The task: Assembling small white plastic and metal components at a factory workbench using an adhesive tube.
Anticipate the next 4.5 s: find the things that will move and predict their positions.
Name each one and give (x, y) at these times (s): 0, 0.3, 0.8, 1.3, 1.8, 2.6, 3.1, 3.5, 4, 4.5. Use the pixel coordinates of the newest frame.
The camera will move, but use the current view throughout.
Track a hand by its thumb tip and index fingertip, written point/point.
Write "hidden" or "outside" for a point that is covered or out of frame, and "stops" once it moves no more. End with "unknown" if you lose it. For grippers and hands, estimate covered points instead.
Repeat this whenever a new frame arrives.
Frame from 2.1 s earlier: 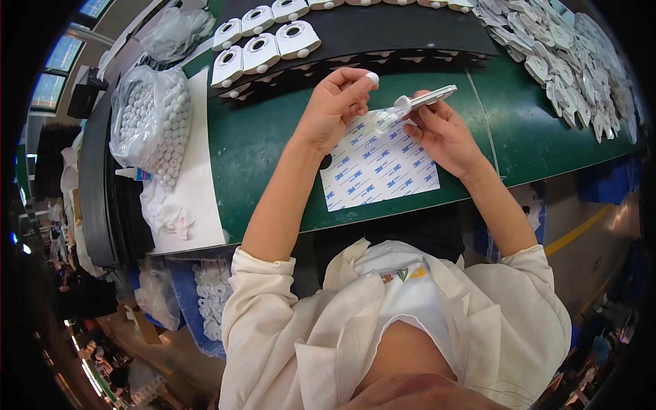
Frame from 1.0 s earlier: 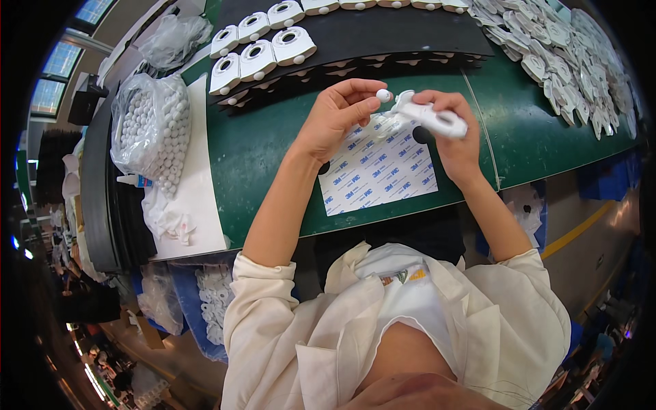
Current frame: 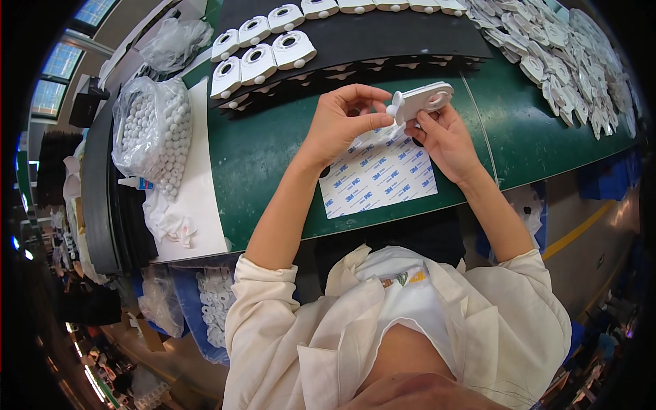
white plastic plate with round hole: (421, 101) (414, 89) (330, 39) stops
white plastic plate with round hole: hidden hidden hidden hidden (519, 93) (425, 111) (374, 130) (377, 134) (373, 143) (417, 84)
small white ball: (392, 110) (385, 109) (340, 53) stops
handful of small white balls: hidden hidden hidden hidden hidden hidden (158, 108) (334, 105) (333, 117) (334, 110)
left hand: (390, 121)/(386, 100) (388, 118)/(383, 94) (345, 76)/(355, 79) (329, 69)/(343, 72) (187, 67)/(171, 71) (126, 104)/(128, 113) (146, 78)/(158, 79) (349, 77)/(352, 78) (350, 87)/(349, 81) (358, 91)/(358, 80)
right hand: (423, 114)/(417, 97) (415, 103)/(409, 82) (341, 30)/(345, 17) (524, 68)/(533, 63) (521, 93)/(532, 89) (437, 121)/(428, 110) (390, 132)/(383, 125) (393, 134)/(387, 130) (392, 140)/(384, 132) (411, 92)/(407, 81)

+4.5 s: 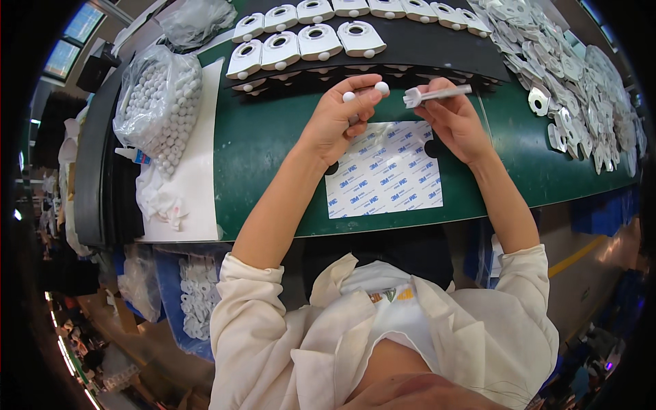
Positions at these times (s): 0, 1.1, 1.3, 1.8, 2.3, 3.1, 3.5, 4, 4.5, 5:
white plastic plate with round hole: (437, 94) (438, 104) (436, 91) (426, 91) (424, 79) (402, 38) stops
white plastic plate with round hole: (538, 101) (538, 101) (538, 101) (538, 101) (538, 101) (538, 101) (537, 99) (526, 92) (391, 134) (390, 137)
handful of small white balls: (352, 107) (360, 104) (360, 103) (365, 107) (370, 106) (349, 108) (352, 113) stops
left hand: (380, 91)/(379, 81) (388, 97)/(390, 87) (392, 103)/(393, 90) (401, 115)/(398, 102) (402, 115)/(397, 106) (352, 82)/(371, 78) (359, 79)/(370, 86) (369, 77)/(377, 76) stops
right hand: (431, 100)/(428, 90) (436, 109)/(438, 96) (436, 99)/(430, 83) (429, 104)/(421, 86) (437, 90)/(435, 64) (511, 54)/(513, 45) (530, 96)/(543, 96) (520, 98)/(524, 90) (404, 141)/(401, 129) (403, 142)/(400, 133)

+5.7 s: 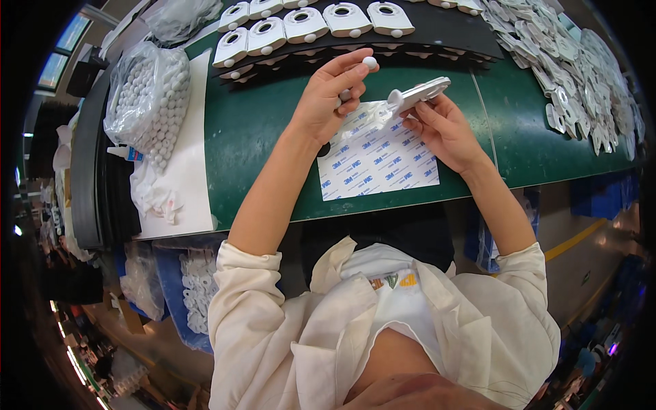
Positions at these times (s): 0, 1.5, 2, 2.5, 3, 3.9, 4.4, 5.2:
white plastic plate with round hole: (418, 95) (437, 82) (433, 84) (449, 20) (424, 20) stops
white plastic plate with round hole: (555, 118) (555, 118) (555, 118) (555, 118) (555, 118) (517, 119) (440, 97) (380, 118)
handful of small white balls: (343, 97) (358, 91) (349, 94) (340, 96) (332, 99) (336, 90) hidden hidden
left hand: (366, 67)/(369, 53) (393, 90)/(396, 81) (410, 116)/(407, 97) (361, 57)/(367, 60) (347, 78)/(354, 59) (350, 49)/(362, 48) (350, 57)/(351, 55) (351, 55)/(358, 56)
right hand: (419, 103)/(409, 90) (434, 87)/(431, 80) (430, 97)/(425, 81) (460, 21)/(458, 7) (458, 17)/(458, 8) (530, 133)/(534, 127) (453, 110)/(447, 99) (395, 123)/(392, 116)

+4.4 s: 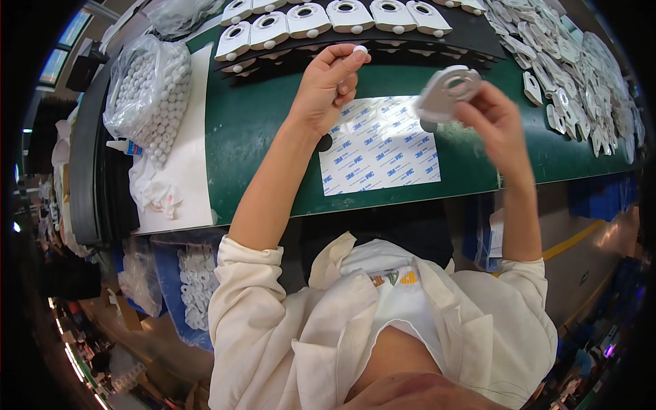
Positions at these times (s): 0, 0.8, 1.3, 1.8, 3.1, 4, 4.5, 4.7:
white plastic plate with round hole: (447, 94) (386, 114) (376, 126) (445, 102) (446, 78) (438, 79) (434, 75) (440, 80)
left hand: (357, 53)/(357, 50) (358, 51)/(364, 51) (362, 53)/(368, 48) (383, 70)/(390, 64) (397, 84)/(399, 72) (399, 94)/(398, 80) (404, 100)/(390, 91) (407, 98)/(391, 80)
right hand: (458, 108)/(452, 97) (400, 119)/(396, 112) (394, 127)/(388, 114) (437, 105)/(440, 96) (445, 86)/(439, 66) (439, 87)/(431, 73) (436, 89)/(429, 72) (446, 89)/(443, 69)

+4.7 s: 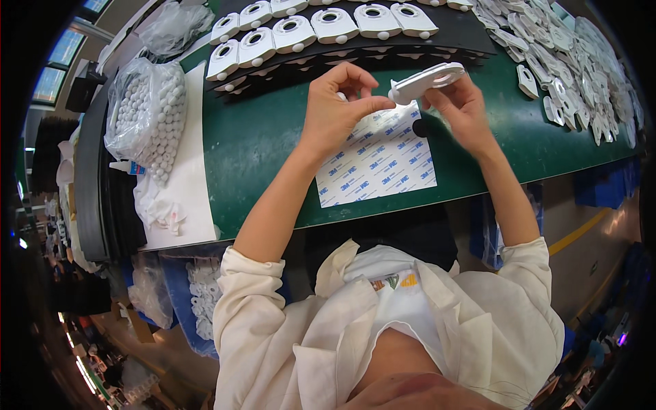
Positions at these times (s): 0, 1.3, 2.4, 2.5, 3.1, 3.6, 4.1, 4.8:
white plastic plate with round hole: (425, 83) (447, 26) stops
crumpled white tissue: (159, 212) (159, 212) (227, 202) (295, 204) (360, 158) (359, 134) (387, 112) (368, 168)
left hand: (393, 106)/(375, 89) (215, 97)/(216, 81) (211, 193)/(214, 198) (288, 181)/(279, 189) (358, 167)/(359, 140) (362, 137)/(348, 124) (382, 120)/(379, 108) (365, 174)/(361, 151)
right hand: (432, 92)/(428, 71) (452, 69)/(449, 60) (455, 69)/(449, 62) (452, 67)/(446, 61) (452, 68)/(446, 61) (453, 70)/(445, 65) stops

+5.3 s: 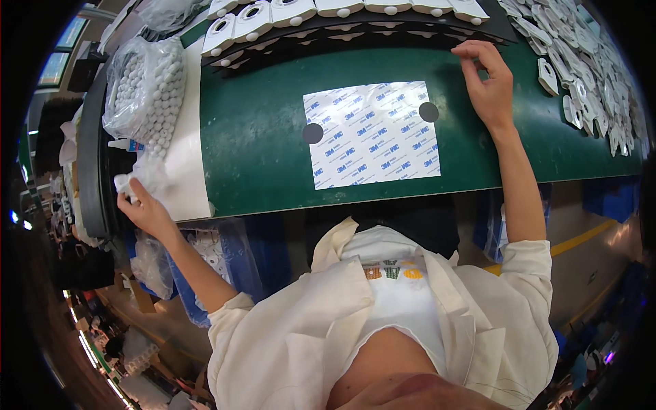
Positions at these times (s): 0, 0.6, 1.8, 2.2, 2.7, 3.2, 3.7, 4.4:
glue bottle with blue label: (132, 146) (132, 146) (391, 76) (411, 66) (436, 63) (419, 86) (425, 89) (457, 47)
small white bottle cap: (116, 143) (116, 143) (350, 28) (318, 28) (314, 42) (312, 53) (309, 63) hidden
left hand: (133, 178)/(126, 185) (111, 148)/(99, 161) (359, 38)/(372, 37) (295, 19)/(314, 42) (340, 43)/(338, 52) (332, 46)/(333, 49) (335, 48)/(333, 49) (382, 82)/(384, 59)
right hand: (467, 56)/(458, 50) (464, 63)/(456, 57) (407, 58)/(371, 74) (412, 77)/(405, 47) (446, 54)/(440, 59) (407, 89)/(420, 86) (411, 89)/(424, 89) (471, 38)/(455, 50)

